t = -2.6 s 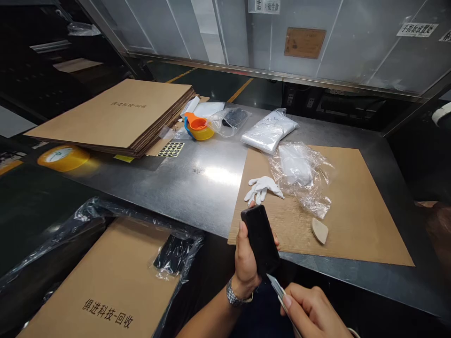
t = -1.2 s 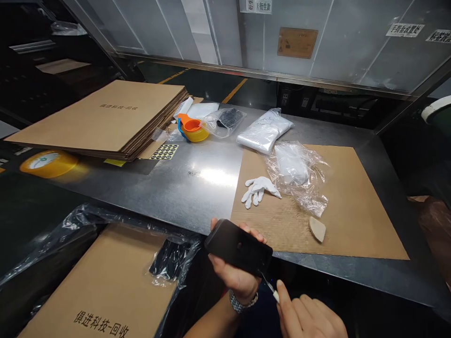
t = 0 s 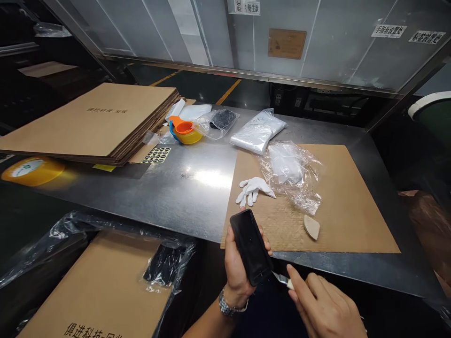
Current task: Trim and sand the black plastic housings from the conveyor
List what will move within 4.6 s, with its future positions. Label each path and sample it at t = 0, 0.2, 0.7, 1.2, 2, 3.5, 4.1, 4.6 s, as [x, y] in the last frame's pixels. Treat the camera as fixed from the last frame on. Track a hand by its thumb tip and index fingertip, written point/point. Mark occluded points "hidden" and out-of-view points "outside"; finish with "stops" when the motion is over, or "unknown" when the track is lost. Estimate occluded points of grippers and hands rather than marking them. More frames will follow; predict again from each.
black plastic housing: [251, 247] [250, 248] [253, 249] [257, 249] [263, 255] [291, 291] [281, 273] [290, 292]
cream-handled trimming knife: [290, 284] [289, 286] [290, 283] [293, 284] [289, 317] [317, 257] [305, 276] [330, 248]
left hand: [236, 224]/[258, 226] [234, 226]/[249, 211] [237, 226]/[248, 211] [245, 224]/[259, 216] [244, 238]/[252, 214] [286, 250]/[307, 283] [272, 237]/[288, 254] [289, 253]/[305, 281]
right hand: [297, 292]/[289, 268] [294, 291]/[287, 269] [296, 288]/[289, 268] [299, 288]/[298, 294] [281, 295]/[284, 333] [301, 251]/[293, 254] [286, 292]/[286, 265] [312, 243]/[307, 255]

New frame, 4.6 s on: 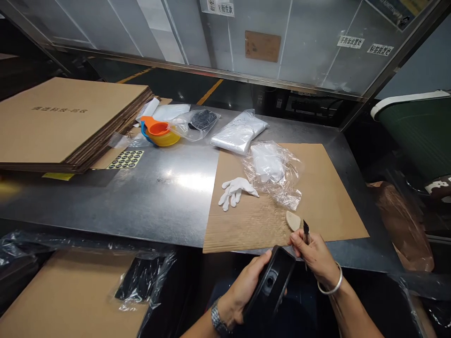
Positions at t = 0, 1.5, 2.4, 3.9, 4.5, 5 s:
black plastic housing: [271, 285] [265, 274] [271, 284] [270, 286] [272, 287] [273, 293]
cream-handled trimming knife: [307, 238] [303, 312] [282, 273] [279, 271] [283, 257] [285, 246]
left hand: [270, 248]/[284, 273] [251, 249]/[255, 233] [264, 266]/[257, 244] [267, 269]/[261, 246] [263, 268]/[260, 246] [274, 289]/[272, 252]
right hand: [290, 236]/[287, 248] [285, 321]/[282, 281] [286, 277]/[277, 267] [282, 275]/[272, 257] [284, 261]/[275, 256] [268, 249]/[273, 258]

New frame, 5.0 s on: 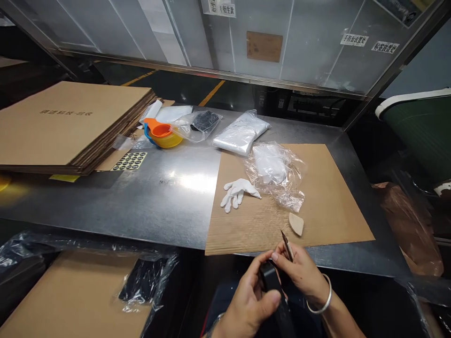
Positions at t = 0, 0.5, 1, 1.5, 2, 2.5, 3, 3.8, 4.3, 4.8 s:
black plastic housing: [277, 299] [279, 291] [276, 260] [282, 266] [280, 268] [279, 265] [276, 261] [263, 229] [264, 230] [266, 231]
cream-handled trimming knife: [288, 250] [317, 223] [321, 228] stops
left hand: [277, 296]/[275, 256] [268, 268]/[264, 254] [257, 253]/[255, 248] [261, 283]/[259, 250] [265, 293]/[265, 265] [265, 312]/[260, 277] [264, 296]/[260, 269] [261, 240]/[258, 249] unknown
right hand: [271, 253]/[277, 262] [314, 221]/[315, 219] [289, 275]/[282, 260] [301, 270]/[288, 263] [300, 269]/[288, 265] [297, 247]/[291, 243] [291, 239]/[285, 237] [282, 188]/[281, 188] [275, 183]/[275, 180] [281, 180]/[280, 179]

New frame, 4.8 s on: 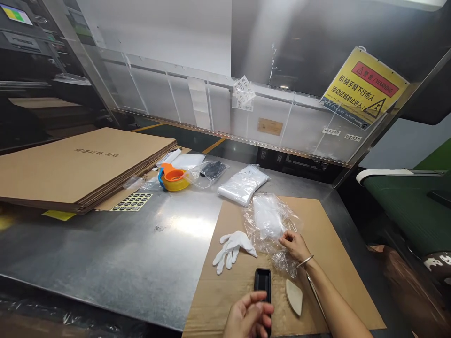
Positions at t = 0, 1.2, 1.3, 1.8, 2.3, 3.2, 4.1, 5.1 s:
black plastic housing: [263, 291] [263, 291] [263, 291] [263, 291] [262, 305] [254, 330] outside hidden
small clear plastic bag: [276, 246] [277, 245] [280, 241] [273, 243] [237, 257] [251, 310] outside hidden
left hand: [268, 290]/[265, 287] [273, 236]/[275, 243] [275, 231]/[277, 236] [272, 244]/[273, 243] [238, 264]/[245, 261] outside/[265, 330] unknown
right hand: [278, 236]/[277, 235] [280, 230]/[277, 227] [281, 226]/[279, 223] [279, 237]/[277, 236] [267, 306]/[272, 311] [270, 337]/[268, 318] outside [303, 286]/[294, 267]

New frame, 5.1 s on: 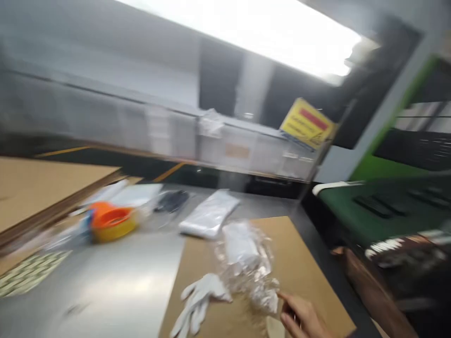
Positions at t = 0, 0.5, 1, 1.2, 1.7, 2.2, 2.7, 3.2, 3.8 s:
black plastic housing: hidden [375, 207] outside outside outside outside outside outside outside
beige sanding block: [275, 328] [275, 328] [275, 328] [276, 331] outside outside outside outside outside
right hand: [285, 318]/[275, 299] [376, 201]/[374, 200] outside outside/[274, 314] outside outside outside outside outside

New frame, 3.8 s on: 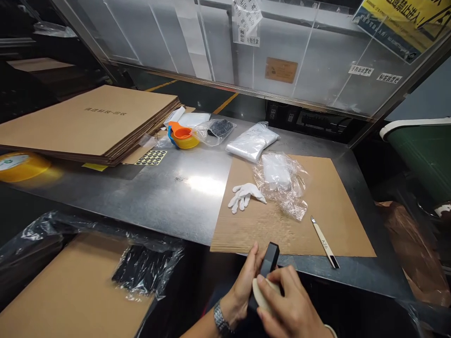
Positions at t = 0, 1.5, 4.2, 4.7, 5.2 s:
black plastic housing: [264, 277] [258, 255] [223, 252] [220, 253] [230, 248]
cream-handled trimming knife: [325, 243] [318, 231] hidden hidden hidden
beige sanding block: [263, 295] [294, 229] stops
left hand: [260, 242]/[280, 249] [252, 235]/[268, 240] [199, 249]/[211, 222] [199, 254]/[206, 224] [209, 242]/[233, 231]
right hand: [265, 303]/[256, 279] [317, 229]/[318, 231] unknown

